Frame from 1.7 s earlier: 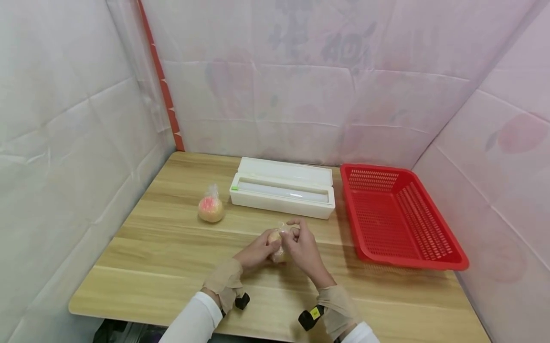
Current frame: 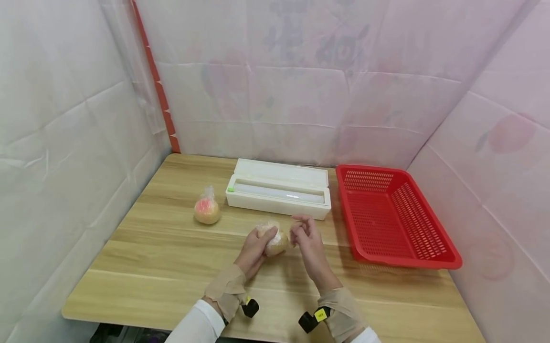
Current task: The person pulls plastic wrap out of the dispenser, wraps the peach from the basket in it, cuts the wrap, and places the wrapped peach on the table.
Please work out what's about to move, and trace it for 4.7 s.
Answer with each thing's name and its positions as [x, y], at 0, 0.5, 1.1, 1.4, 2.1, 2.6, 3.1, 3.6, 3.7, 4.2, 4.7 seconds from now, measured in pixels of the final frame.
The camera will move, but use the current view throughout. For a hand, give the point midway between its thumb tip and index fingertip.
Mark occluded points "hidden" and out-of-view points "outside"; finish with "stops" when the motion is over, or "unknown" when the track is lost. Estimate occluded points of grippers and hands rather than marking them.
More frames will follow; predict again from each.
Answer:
plastic-wrapped peach: [273, 239] [276, 234] [275, 237] [277, 236] [278, 237] [276, 240] [276, 243] [257, 229] [251, 227] [239, 220] hidden
left hand: [282, 229] [282, 224] [289, 226] [289, 225] [291, 232] [288, 234] [283, 240] [266, 230] [262, 227] [250, 221] unknown
right hand: [297, 224] [283, 229] [285, 233] [284, 234] [284, 238] [285, 239] [290, 236] [295, 242] [296, 244] [296, 251] unknown

